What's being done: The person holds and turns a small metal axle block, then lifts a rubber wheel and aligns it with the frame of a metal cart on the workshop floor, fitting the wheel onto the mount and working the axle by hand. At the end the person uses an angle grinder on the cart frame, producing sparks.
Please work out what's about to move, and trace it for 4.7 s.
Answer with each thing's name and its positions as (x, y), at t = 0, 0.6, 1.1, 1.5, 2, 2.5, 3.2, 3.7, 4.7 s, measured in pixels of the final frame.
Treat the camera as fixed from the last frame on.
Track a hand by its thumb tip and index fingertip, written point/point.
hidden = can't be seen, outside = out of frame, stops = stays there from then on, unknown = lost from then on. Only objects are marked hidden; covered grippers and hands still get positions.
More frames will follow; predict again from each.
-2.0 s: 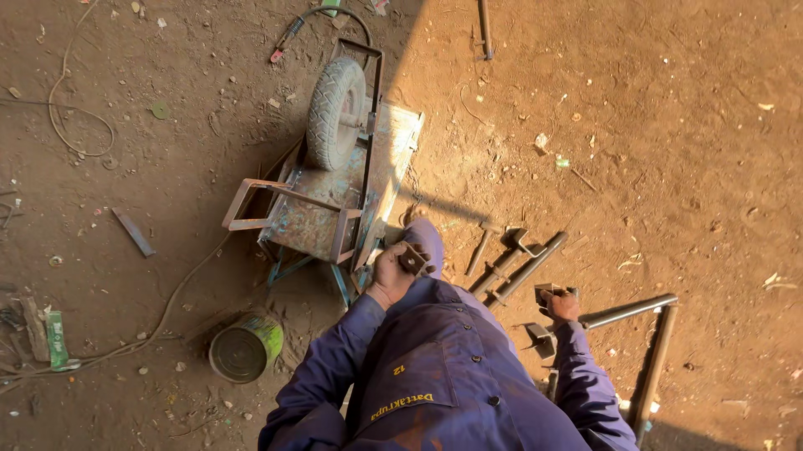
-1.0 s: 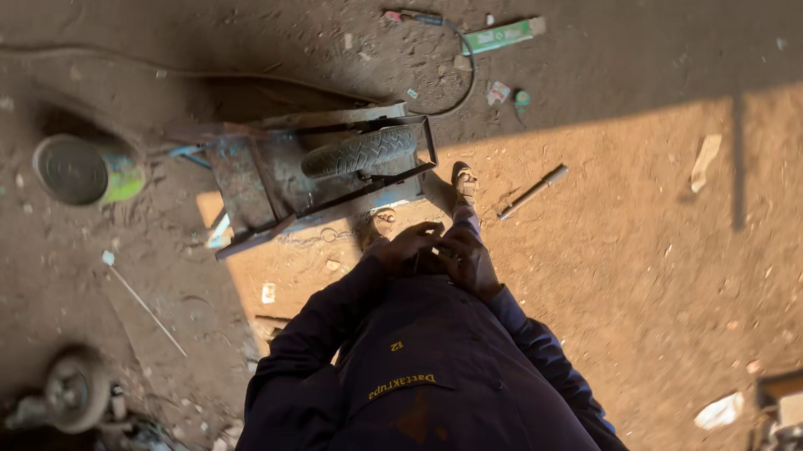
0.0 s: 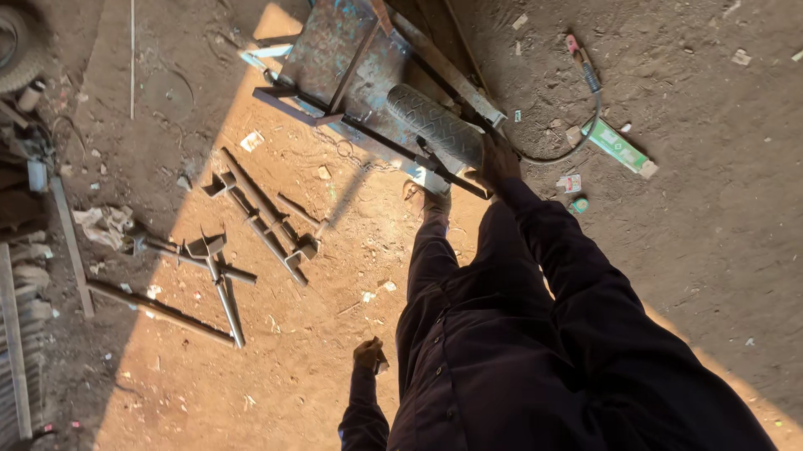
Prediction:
rubber wheel with axle: (435, 125) (413, 102) (407, 153) (410, 210) (500, 201) (498, 196) (482, 218) (475, 237) (465, 252)
small metal axle bracket: (379, 362) (400, 377) (417, 388) (388, 366) hidden hidden hidden hidden (464, 272)
left hand: (385, 328)/(386, 333) (481, 334)/(486, 332) (416, 360)/(413, 358) (384, 347)/(380, 344) (486, 268)/(472, 256) (527, 261)/(495, 246) (516, 276)/(491, 270) (513, 293)/(492, 279) (463, 243)/(463, 247)
right hand: (463, 175)/(482, 128) (426, 143)/(436, 87) (415, 169)/(428, 121) (452, 239)/(428, 187) (521, 221)/(484, 235) (520, 230)/(493, 241) (500, 267)/(460, 289) (469, 238)/(475, 192) (479, 257)/(479, 219)

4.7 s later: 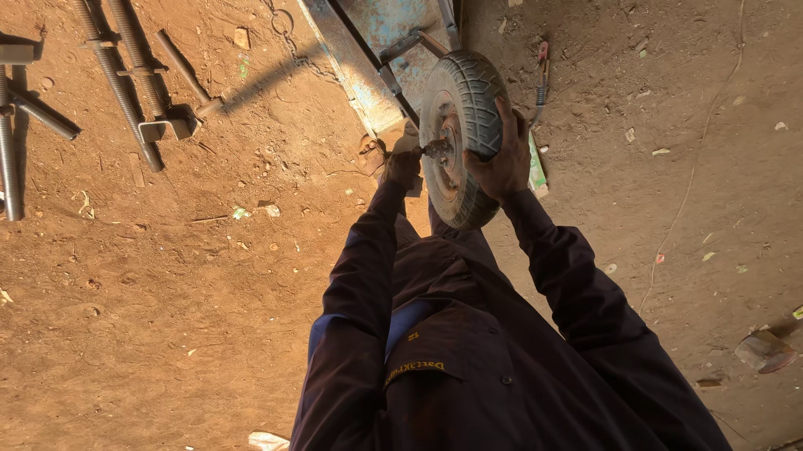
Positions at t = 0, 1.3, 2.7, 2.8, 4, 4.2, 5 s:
rubber wheel with axle: (460, 138) (471, 137) (469, 159) (471, 157) (465, 153) (464, 154) (463, 162)
small metal axle bracket: (413, 183) (419, 181) (435, 199) (434, 198) (431, 191) (422, 198) (421, 202)
left hand: (426, 149)/(422, 155) (424, 150)/(423, 151) (438, 165)/(438, 172) (438, 158)/(439, 175) (437, 160)/(434, 162) (425, 152)/(430, 173) (427, 160)/(429, 173)
right hand: (469, 153)/(503, 98) (471, 167)/(514, 117) (501, 131)/(501, 147) (503, 129)/(501, 146) (499, 127)/(497, 145) (498, 128)/(497, 147) (498, 134)/(495, 150)

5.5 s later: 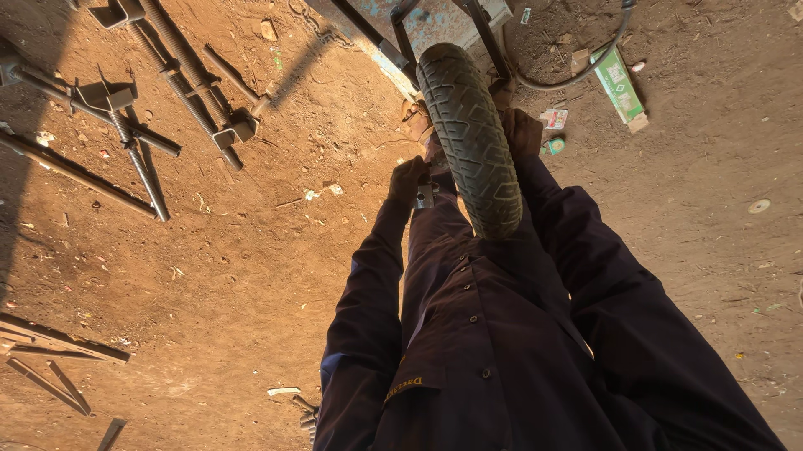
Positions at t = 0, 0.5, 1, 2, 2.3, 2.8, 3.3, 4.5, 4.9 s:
small metal axle bracket: (424, 197) (425, 200) (416, 187) (416, 175) (414, 171) (407, 168) (416, 174) (436, 180) (433, 178)
left hand: (421, 153)/(429, 169) (427, 162)/(429, 165) (397, 155)/(404, 172) (405, 165)/(411, 167) (403, 170)/(409, 170) (395, 169)/(398, 167) (400, 169)/(392, 167) (434, 175)/(437, 177) (432, 181)/(433, 172)

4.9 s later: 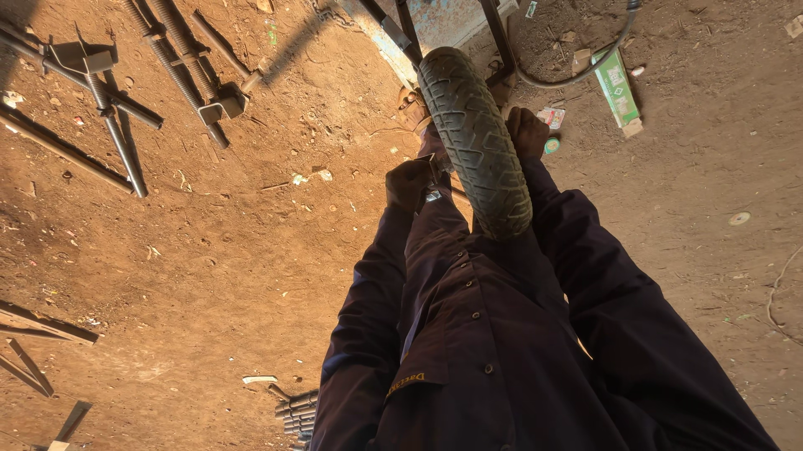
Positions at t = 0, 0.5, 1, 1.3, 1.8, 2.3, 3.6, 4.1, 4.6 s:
rubber wheel with axle: (474, 143) (477, 143) (477, 140) (474, 139) (476, 140) (476, 137) (475, 127) stops
small metal axle bracket: (429, 170) (429, 169) (427, 167) (428, 164) (430, 166) (431, 165) (417, 147) (421, 146) (429, 146)
small metal axle bracket: (433, 195) (429, 190) (428, 195) (427, 198) (429, 196) (430, 195) (425, 177) hidden hidden
left hand: (427, 173)/(429, 165) (420, 168)/(420, 164) (423, 178)/(425, 169) (427, 166)/(430, 163) (429, 166)/(430, 165) (430, 164)/(428, 159) (424, 157)/(422, 150) (422, 162)/(425, 137) (439, 140)/(431, 136)
right hand: (513, 99)/(515, 120) (515, 99)/(520, 122) (515, 98)/(519, 117) (513, 96)/(517, 116) (514, 95)/(517, 116) (512, 89)/(517, 111) (499, 93)/(509, 97) (508, 85)/(512, 105) (507, 86)/(511, 108)

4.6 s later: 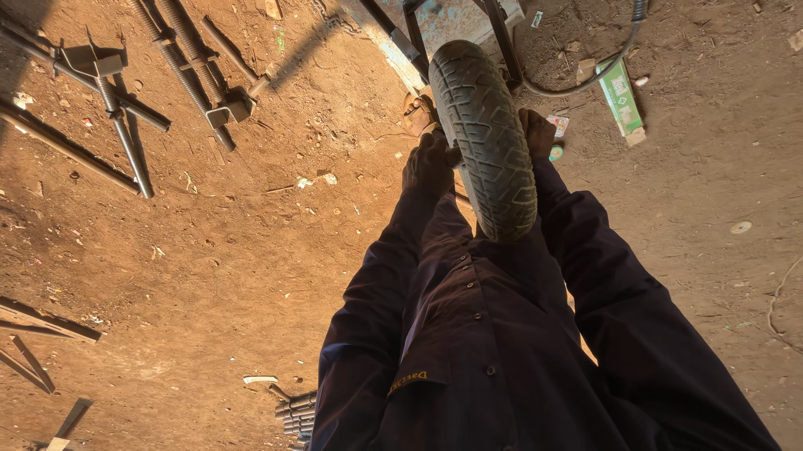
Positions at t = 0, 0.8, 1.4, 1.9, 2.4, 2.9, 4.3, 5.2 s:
rubber wheel with axle: (483, 142) (482, 140) (486, 135) (485, 130) (483, 131) (481, 130) (480, 125) (486, 122)
small metal axle bracket: (443, 157) (440, 157) (438, 158) (430, 147) (432, 153) (432, 150) (423, 144) (434, 147)
left hand: (453, 152)/(446, 147) (460, 151)/(444, 143) (445, 166)/(437, 145) (430, 155)/(425, 140) (433, 158)/(432, 151) (433, 154)/(433, 146) (429, 144)/(426, 141) (444, 156)/(426, 128)
right hand: (520, 99)/(523, 120) (520, 99)/(521, 117) (522, 99)/(523, 112) (523, 92)/(527, 114) (524, 91)/(526, 110) stops

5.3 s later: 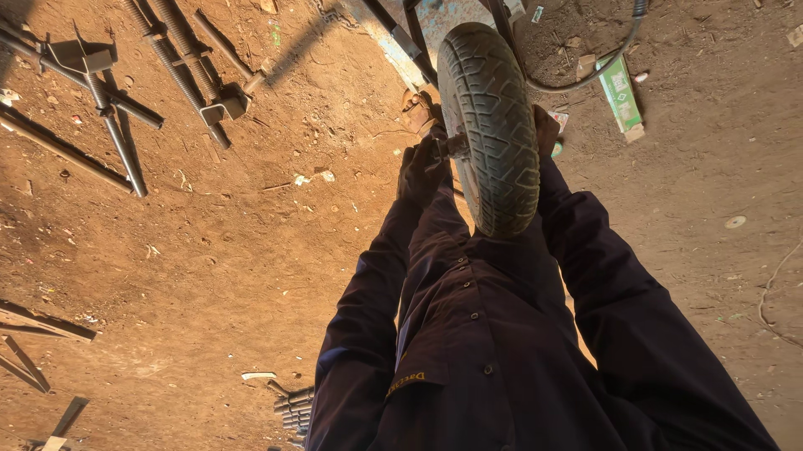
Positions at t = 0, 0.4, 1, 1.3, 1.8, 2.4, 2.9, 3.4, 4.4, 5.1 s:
rubber wheel with axle: (488, 130) (477, 138) (458, 116) (474, 117) (490, 149) (511, 144) (484, 148) (512, 106) (512, 99) (485, 105)
small metal axle bracket: (437, 155) (429, 165) (421, 152) (440, 160) hidden hidden hidden hidden hidden (446, 113)
small metal axle bracket: hidden hidden hidden (404, 183) (462, 201) (466, 178) (509, 226) (569, 138) (541, 123) (529, 112)
left hand: (446, 164)/(429, 135) (440, 168)/(423, 142) (428, 154)/(416, 124) (396, 148)/(390, 127) (473, 194)/(467, 171) (488, 189)/(477, 154) (496, 165)/(443, 93) (511, 158)/(467, 89) (537, 170)/(488, 109) (517, 173)/(461, 115)
right hand: (513, 106)/(529, 116) (517, 115)/(517, 116) (452, 200)/(507, 141) (458, 207)/(489, 172) (466, 227)/(513, 206) (486, 215)/(506, 207) (525, 227)/(528, 219) (561, 137)/(557, 124) (539, 122)/(533, 114) (537, 103)/(525, 100)

